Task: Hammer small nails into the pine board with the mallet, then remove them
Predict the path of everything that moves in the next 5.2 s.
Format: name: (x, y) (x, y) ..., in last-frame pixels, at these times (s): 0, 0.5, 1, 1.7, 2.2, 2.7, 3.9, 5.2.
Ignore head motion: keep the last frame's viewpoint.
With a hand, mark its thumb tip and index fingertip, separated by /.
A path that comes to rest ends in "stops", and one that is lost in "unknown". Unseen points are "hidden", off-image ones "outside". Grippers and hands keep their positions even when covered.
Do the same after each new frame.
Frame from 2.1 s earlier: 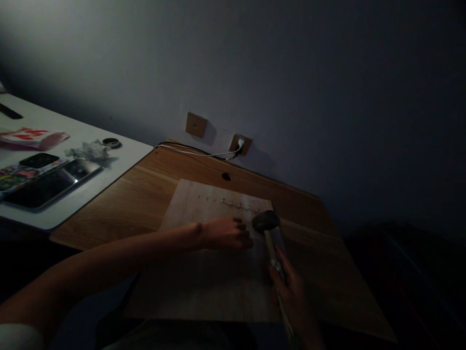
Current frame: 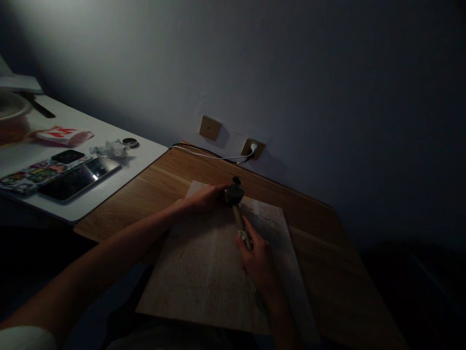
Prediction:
mallet with black head and pale handle: (244, 234) (255, 242) (292, 274) (290, 275) (290, 279) (288, 280) (246, 231) (273, 268)
small metal nail: (246, 249) (246, 249) (246, 249) (246, 249) (246, 249) (246, 249) hidden (256, 257)
small metal nail: hidden hidden (261, 242) (222, 192) (219, 197) (221, 199) (222, 197) (220, 201)
left hand: (227, 203)/(232, 194) (221, 203)/(232, 194) (253, 239)/(259, 246) (213, 194)/(220, 196) (214, 200)/(218, 202) (217, 201)/(219, 204) (216, 200)/(226, 193) (256, 263)/(249, 263)
right hand: (236, 233)/(240, 215) (248, 240)/(250, 223) (284, 272)/(284, 255) (277, 265)/(282, 256) (274, 269)/(280, 257) (276, 265)/(278, 256) (236, 221)/(233, 218) (262, 251)/(259, 241)

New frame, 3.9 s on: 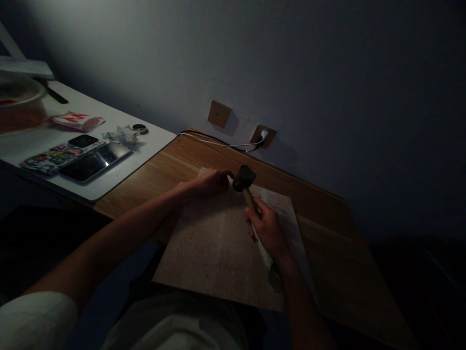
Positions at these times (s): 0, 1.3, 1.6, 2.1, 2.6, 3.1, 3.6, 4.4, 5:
mallet with black head and pale handle: (254, 216) (279, 251) (277, 252) (277, 251) (276, 252) (242, 216) (237, 216) (283, 263) (263, 256)
small metal nail: hidden (263, 241) (240, 196) (221, 180) (220, 183) (221, 181) (219, 183) stops
left hand: (224, 187)/(233, 180) (262, 246)/(256, 247) (233, 202)/(238, 205) (214, 183)/(220, 184) (215, 185)/(221, 185) (215, 185)/(223, 178) (215, 185)/(223, 175) (214, 186)/(223, 177) (185, 222)/(190, 210)
right hand: (244, 206)/(241, 204) (269, 235)/(266, 227) (269, 236)/(265, 231) (268, 236)/(266, 234) (267, 235)/(265, 231) (232, 202)/(229, 199) (226, 203)/(224, 201) (289, 247)/(283, 244) (288, 252)/(285, 245)

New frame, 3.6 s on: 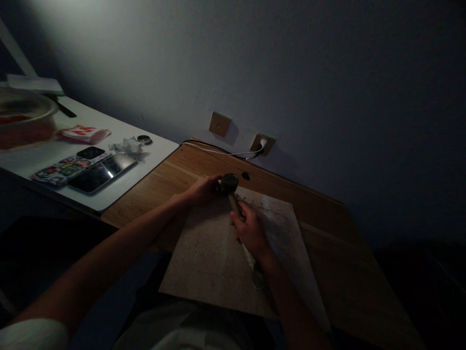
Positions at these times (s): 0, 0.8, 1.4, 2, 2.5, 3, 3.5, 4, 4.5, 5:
mallet with black head and pale handle: (241, 224) (288, 271) (268, 263) stops
square pine board: (239, 247) (239, 247) (238, 244) (286, 252) (328, 268) (313, 262) (237, 248) (233, 248) stops
left hand: (218, 192)/(225, 183) (217, 193)/(225, 185) (190, 230)/(194, 218) (242, 267)/(252, 249) (295, 285)/(297, 265) (271, 273)/(274, 265) (196, 234)/(201, 227) (216, 190)/(222, 187) (225, 188)/(221, 192) (228, 189)/(225, 191)
right hand: (230, 210)/(228, 208) (293, 254)/(287, 251) (292, 259)/(290, 252) (342, 287)/(334, 277) (397, 311)/(398, 304) (379, 308)/(376, 299) (319, 286)/(316, 275) (285, 210)/(285, 216) (275, 208)/(278, 211) (287, 189)/(285, 199)

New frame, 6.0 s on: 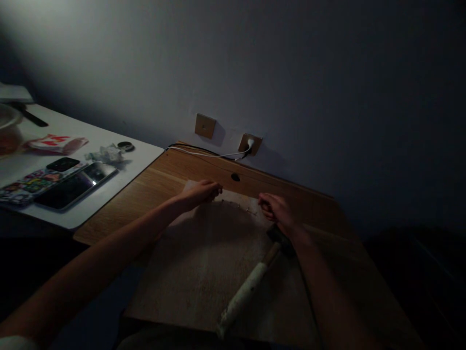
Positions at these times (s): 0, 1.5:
small metal nail: (248, 208) (257, 197)
left hand: (221, 189)/(219, 193) (226, 206)/(231, 206)
right hand: (260, 195)/(261, 204) (257, 189)/(255, 195)

